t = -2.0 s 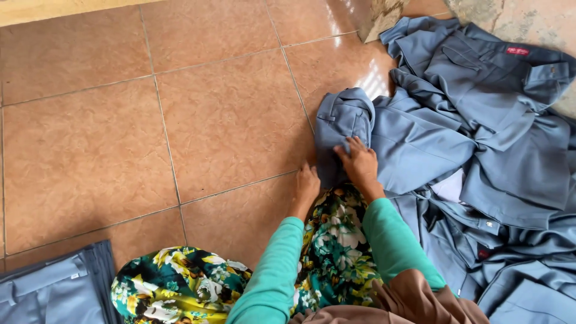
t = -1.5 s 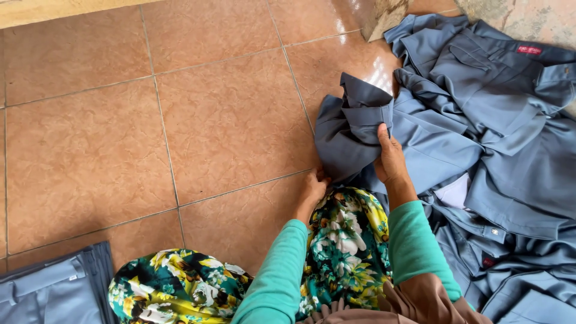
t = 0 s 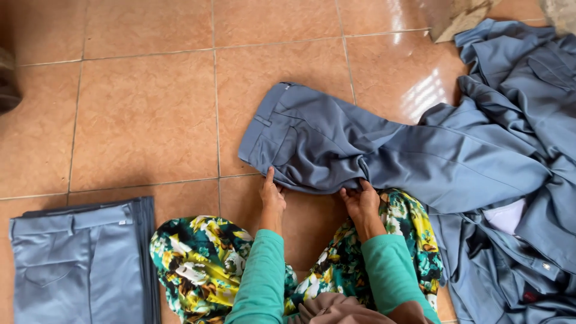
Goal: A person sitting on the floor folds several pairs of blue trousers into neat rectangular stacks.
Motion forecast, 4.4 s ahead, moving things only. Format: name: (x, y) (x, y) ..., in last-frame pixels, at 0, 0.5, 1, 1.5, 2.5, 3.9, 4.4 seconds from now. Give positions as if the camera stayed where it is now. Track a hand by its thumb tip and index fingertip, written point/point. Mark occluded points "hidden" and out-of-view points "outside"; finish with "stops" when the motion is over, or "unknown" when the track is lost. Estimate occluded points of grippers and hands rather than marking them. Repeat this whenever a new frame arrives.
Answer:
blue trousers: (378, 153) (356, 164) (320, 139) (332, 141) (307, 148) (238, 152) (226, 151)
left hand: (272, 161)/(264, 170) (244, 166)/(243, 167) (252, 108)/(243, 103) (245, 177)/(233, 173) (235, 169)/(230, 171) (186, 174)/(179, 194) (200, 166)/(192, 173)
right hand: (361, 177)/(360, 181) (372, 182)/(379, 190) (343, 120)/(355, 108) (275, 205)/(267, 175) (249, 180)/(244, 167) (287, 161)/(294, 159) (266, 168)/(273, 163)

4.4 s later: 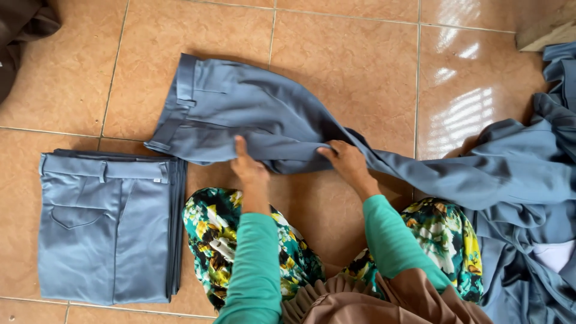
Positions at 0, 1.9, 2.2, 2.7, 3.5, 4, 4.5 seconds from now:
blue trousers: (292, 126) (234, 121) (238, 116) (251, 122) (251, 114) (237, 117) (246, 121)
left hand: (252, 135)/(239, 140) (240, 150)/(237, 139) (310, 174)/(304, 160) (340, 196)/(342, 196) (258, 115)/(271, 109) (225, 146)/(235, 154) (251, 146)/(244, 154)
right hand: (318, 150)/(324, 146) (405, 191)/(392, 161) (391, 184)/(387, 169) (424, 155)/(420, 156) (446, 120)/(448, 121) (376, 170)/(383, 161) (384, 177)/(393, 161)

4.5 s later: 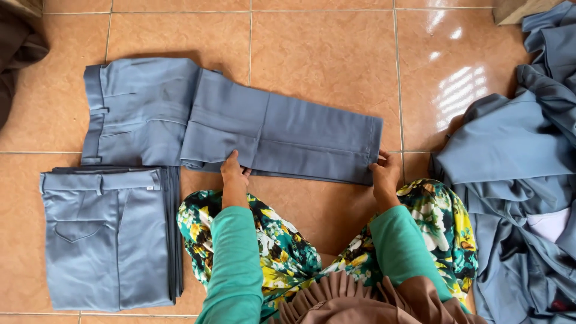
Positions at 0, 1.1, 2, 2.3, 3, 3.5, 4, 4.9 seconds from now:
blue trousers: (229, 124) (231, 124) (226, 122) (226, 124) (248, 129) (288, 130) (265, 121) (266, 123)
left hand: (236, 149)/(232, 157) (291, 149)/(287, 136) (290, 120)/(283, 103) (278, 131)/(264, 116) (322, 155)/(315, 148) (383, 155)/(382, 149) (277, 146)/(270, 145) (319, 127)/(312, 109)
right hand: (370, 165)/(378, 149) (336, 139)/(340, 126) (346, 129)/(354, 112) (373, 144)/(399, 131) (421, 149)/(421, 143) (413, 129)/(423, 110) (317, 150)/(325, 136) (344, 135)/(355, 118)

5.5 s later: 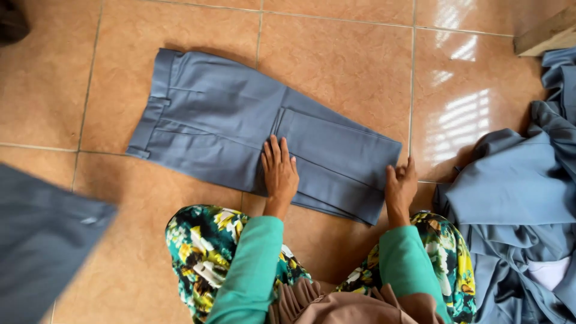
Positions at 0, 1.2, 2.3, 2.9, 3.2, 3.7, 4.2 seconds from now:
blue trousers: (265, 135) (308, 168) (305, 163) (307, 162) (305, 163) (311, 162) (282, 180)
left hand: (292, 157)/(282, 139) (256, 151)/(270, 153) (269, 155)/(254, 140) (277, 139)/(269, 120) (258, 169)/(238, 150) (274, 179)/(255, 178) (249, 200)/(251, 191)
right hand: (388, 166)/(410, 156) (292, 179)/(300, 150) (357, 167)/(367, 153) (348, 131)/(361, 116) (329, 165)/(339, 147) (333, 158)/(344, 135) (330, 225)/(319, 194)

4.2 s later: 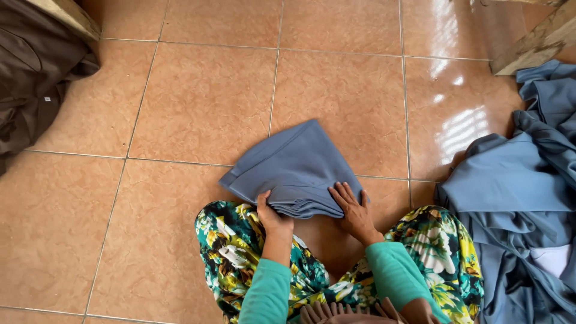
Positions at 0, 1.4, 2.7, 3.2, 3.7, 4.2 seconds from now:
blue trousers: (297, 171) (312, 160) (242, 137) (137, 227) (128, 223) (128, 223)
left hand: (269, 187)/(270, 185) (344, 199)/(348, 217) (214, 174)/(213, 164) (166, 266)/(161, 272) (135, 243)/(102, 250) (171, 176)/(145, 169)
right hand: (341, 217)/(329, 188) (345, 190)/(351, 190) (292, 88)/(298, 80) (189, 181)/(194, 166) (190, 177)/(185, 158) (191, 178)/(182, 155)

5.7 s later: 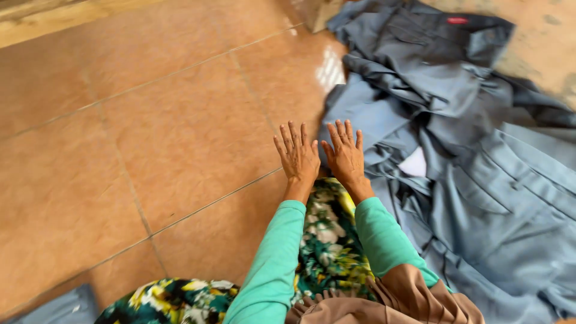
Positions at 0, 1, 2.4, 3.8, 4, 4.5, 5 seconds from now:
blue trousers: (500, 225) (524, 218) (436, 184) (430, 184) (432, 185) (422, 178) (406, 169)
left hand: (316, 142)/(303, 125) (434, 185)/(424, 176) (366, 169)/(367, 141) (301, 144)/(312, 146) (302, 145)/(312, 147) (300, 147)/(310, 149) (264, 135)/(274, 138)
right hand: (323, 143)/(330, 124) (455, 175)/(459, 165) (396, 186)/(402, 178) (399, 136)/(409, 140) (372, 139)/(379, 143) (309, 169)/(311, 163) (314, 184)/(308, 166)

